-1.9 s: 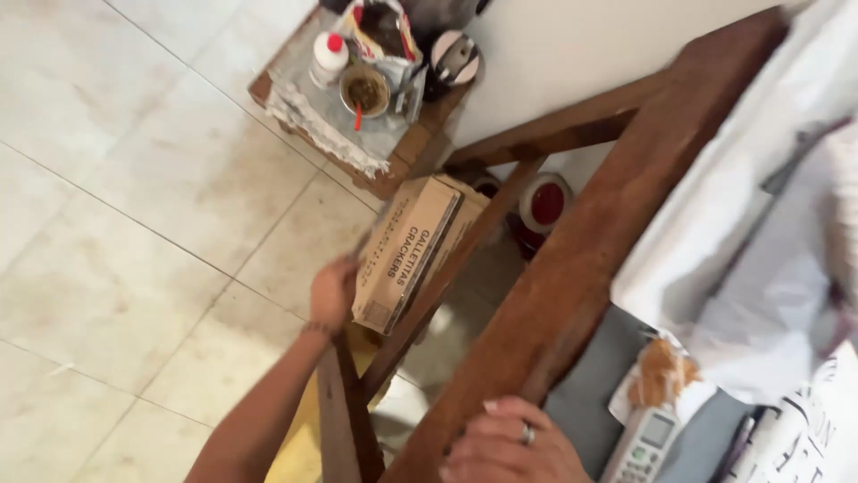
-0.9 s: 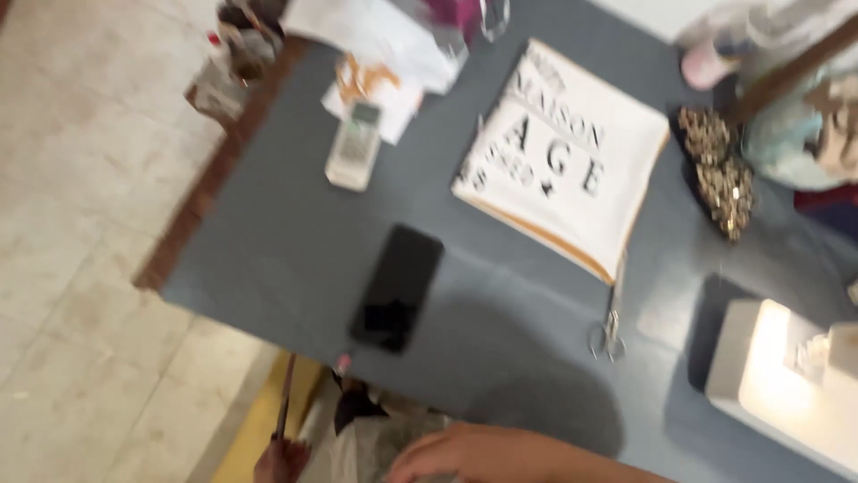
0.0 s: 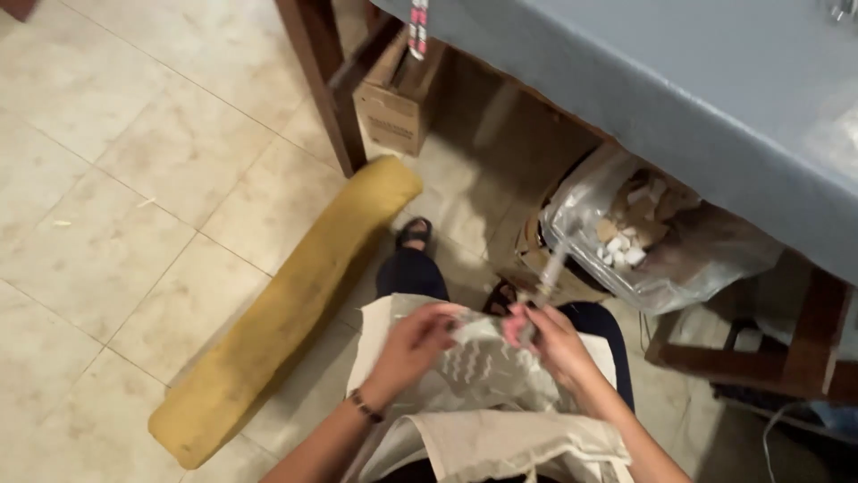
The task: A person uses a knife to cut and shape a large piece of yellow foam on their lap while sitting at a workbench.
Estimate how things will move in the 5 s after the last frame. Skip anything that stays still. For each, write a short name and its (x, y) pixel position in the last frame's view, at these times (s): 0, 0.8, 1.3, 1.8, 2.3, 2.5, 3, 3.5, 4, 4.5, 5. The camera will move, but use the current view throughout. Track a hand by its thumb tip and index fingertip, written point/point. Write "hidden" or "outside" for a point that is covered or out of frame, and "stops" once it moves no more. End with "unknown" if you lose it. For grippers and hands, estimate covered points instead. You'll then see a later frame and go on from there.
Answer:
large yellow foam block: (286, 315) (282, 320) (315, 298) (177, 192) (313, 64) (406, 114) (472, 183) (591, 283) (587, 246) (605, 249) (620, 233)
knife: (543, 288) (571, 292) (530, 275) outside outside outside (752, 116) (835, 154) (771, 355) (656, 379) (668, 377)
left hand: (445, 324)/(457, 310) (337, 243)/(304, 233) (323, 296)/(306, 297) (201, 339)/(189, 349) (394, 191)/(370, 199) (465, 232)/(445, 238) (523, 307)/(509, 326) (601, 438)/(562, 334) (617, 330)/(582, 246) (583, 328)/(599, 282) (618, 326)/(605, 283)
right hand: (524, 304)/(512, 309) (577, 302)/(572, 295) (534, 286)/(532, 271) (174, 139)/outside outside outside (681, 182)/(703, 117) (734, 264)/(739, 208) (750, 449)/(791, 391) (694, 477)/(708, 421) (676, 456)/(699, 427)

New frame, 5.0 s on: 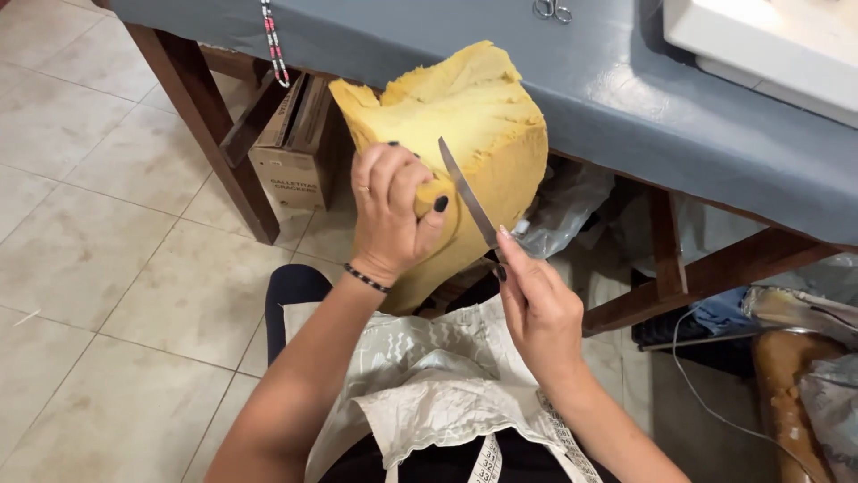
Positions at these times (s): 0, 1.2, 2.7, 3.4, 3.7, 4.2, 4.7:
large yellow foam block: (453, 168) (455, 164) (506, 222) (506, 224) (510, 218) (517, 218) (510, 203)
knife: (479, 215) (470, 238) (535, 213) (513, 203) (507, 194) (523, 216) (522, 217)
left hand: (447, 202)/(430, 177) (432, 185)/(424, 180) (496, 242)/(475, 209) (507, 234)/(479, 214) (515, 236)/(488, 215) (515, 238)/(488, 216) (501, 231)/(482, 211)
right hand: (507, 274)/(503, 237) (486, 283)/(473, 244) (589, 282)/(563, 237) (557, 239)/(525, 212) (568, 241)/(529, 208) (568, 252)/(541, 228) (580, 264)/(545, 231)

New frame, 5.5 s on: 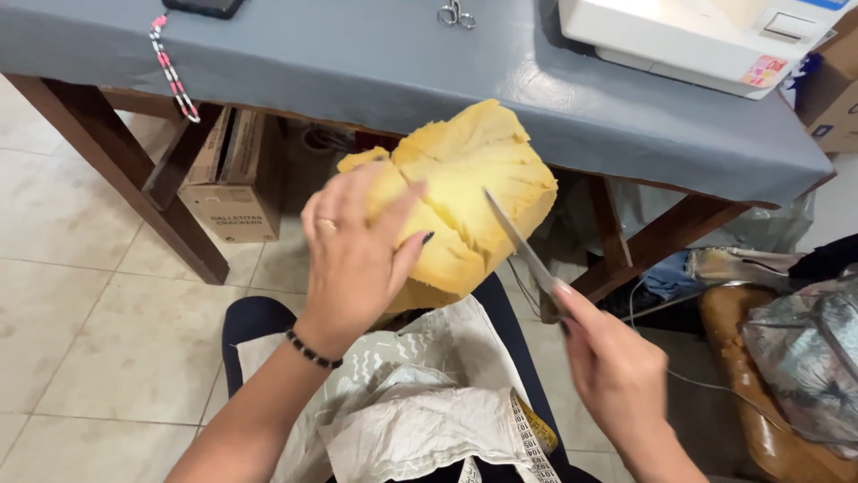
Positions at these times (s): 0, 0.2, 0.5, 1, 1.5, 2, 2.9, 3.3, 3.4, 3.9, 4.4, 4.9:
large yellow foam block: (449, 208) (448, 212) (436, 195) (426, 204) (422, 204) (430, 209) (444, 203) (435, 195) (440, 198) (433, 187) (437, 195) (433, 205)
knife: (528, 255) (496, 210) (473, 161) (478, 240) (428, 215) (514, 301) (470, 234) (461, 235) (466, 236) (460, 250) (452, 246) (460, 239)
left hand: (421, 232)/(410, 185) (429, 280)/(451, 242) (431, 244)/(430, 231) (440, 228)/(430, 236) (431, 224)/(421, 237) (432, 226)/(426, 232) (439, 229)/(440, 235) (425, 218)/(425, 225) (432, 223)/(432, 231) (376, 224)/(414, 225) (363, 248)/(392, 231) (408, 226)/(368, 159)
right hand: (579, 319)/(563, 290) (532, 266)/(522, 234) (507, 216)/(491, 192) (529, 282)/(505, 265) (476, 247)/(456, 237) (551, 336)/(532, 316) (511, 268)/(482, 244) (505, 268)/(470, 246) (505, 268)/(472, 245) (500, 282)/(469, 263) (483, 280)/(469, 260) (524, 307)/(489, 267)

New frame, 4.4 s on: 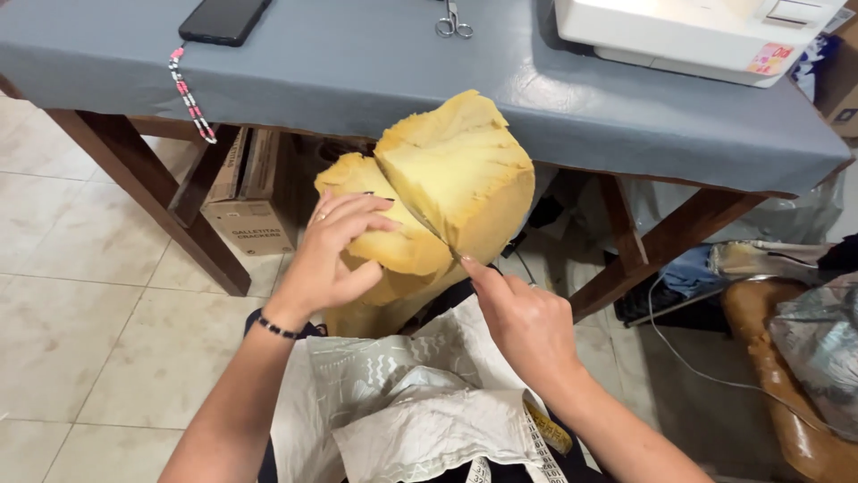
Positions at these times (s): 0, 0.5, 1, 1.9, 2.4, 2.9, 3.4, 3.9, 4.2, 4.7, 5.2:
large yellow foam block: (436, 201) (433, 211) (446, 233) (438, 224) (436, 218) (442, 215) (440, 214) (432, 201) (431, 203) (381, 190) (354, 191)
knife: (452, 251) (456, 244) (407, 209) (428, 229) (420, 235) (432, 239) (489, 300) (493, 295) (530, 280) (364, 124) (401, 247)
left hand: (366, 255)/(393, 238) (409, 233)/(369, 170) (454, 249)/(409, 216) (452, 248)/(415, 220) (431, 245)/(411, 220) (430, 252)/(417, 226) (401, 247)/(388, 229) (422, 286)/(417, 231) (407, 275)/(402, 246) (387, 250)/(397, 226) (352, 254)/(353, 248)
right hand: (484, 283)/(468, 263) (522, 308)/(485, 270) (449, 239)/(429, 223) (463, 246)/(451, 239) (455, 254)/(443, 248) (465, 260)/(457, 255) (544, 338)/(520, 319) (538, 330)/(523, 305) (571, 331)/(562, 312) (413, 174)/(413, 155) (463, 288)/(437, 263)

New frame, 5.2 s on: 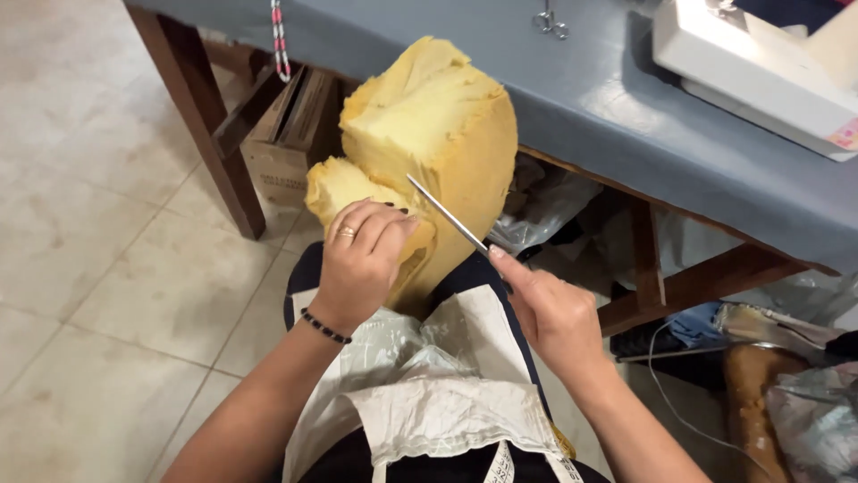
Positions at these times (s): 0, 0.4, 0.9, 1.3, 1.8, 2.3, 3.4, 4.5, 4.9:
large yellow foam block: (432, 161) (426, 154) (427, 160) (435, 165) (432, 162) (430, 160) (430, 170) (445, 180) (445, 180)
knife: (463, 228) (436, 215) (407, 206) (433, 237) (442, 246) (488, 269) (435, 284) (505, 290) (549, 295)
small yellow foam slice: hidden hidden hidden hidden hidden hidden (356, 225) (267, 226) outside
left hand: (413, 224)/(415, 218) (426, 230)/(419, 234) (411, 246)/(410, 249) (396, 262)/(407, 258) (398, 270)/(417, 265) (418, 282)/(413, 244) (398, 272)/(398, 260) (219, 223)/(222, 212) outside
right hand: (514, 284)/(497, 253) (485, 262)/(455, 239) (460, 249)/(432, 227) (493, 284)/(456, 258) (509, 295)/(457, 255) (530, 305)/(498, 280) (477, 325)/(455, 295) (537, 347)/(535, 323) (568, 334)/(577, 304)

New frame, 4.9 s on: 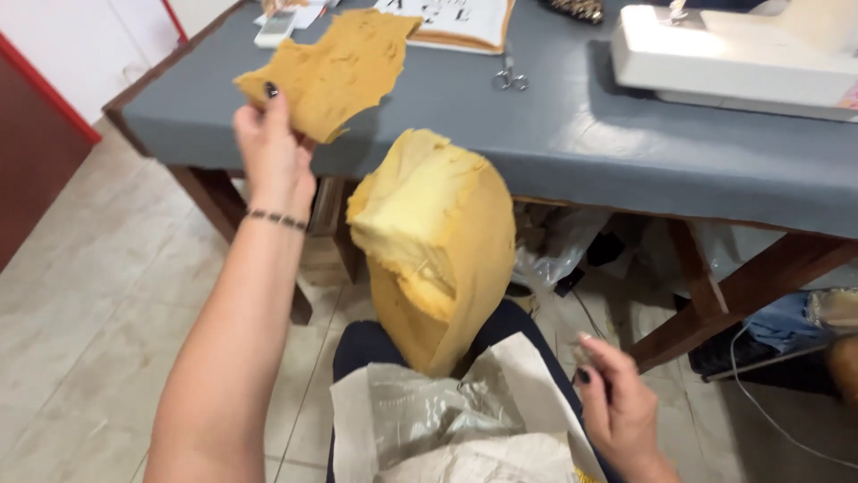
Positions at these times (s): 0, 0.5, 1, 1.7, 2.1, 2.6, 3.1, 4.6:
large yellow foam block: (432, 248) (432, 248) (410, 283) (378, 277) (368, 311) (358, 304) (357, 352) (338, 386)
knife: (563, 335) (575, 302) (498, 237) (526, 269) (480, 261) (445, 224) (430, 289) (343, 333)
small yellow foam slice: (335, 70) (377, 112) stops
left hand: (270, 90)/(267, 103) (368, 125)/(350, 125) (359, 229)/(356, 215) (402, 215)/(420, 232) (387, 258)/(383, 227) (379, 224)/(380, 227) (373, 348)/(372, 347) (337, 379)/(344, 375)
right hand: (593, 373)/(593, 340) (598, 348)/(586, 334) (518, 269)/(503, 270) (523, 322)/(509, 318) (466, 302)/(473, 283) (431, 272)/(433, 261) (433, 330)/(434, 323) (381, 337)/(359, 339)

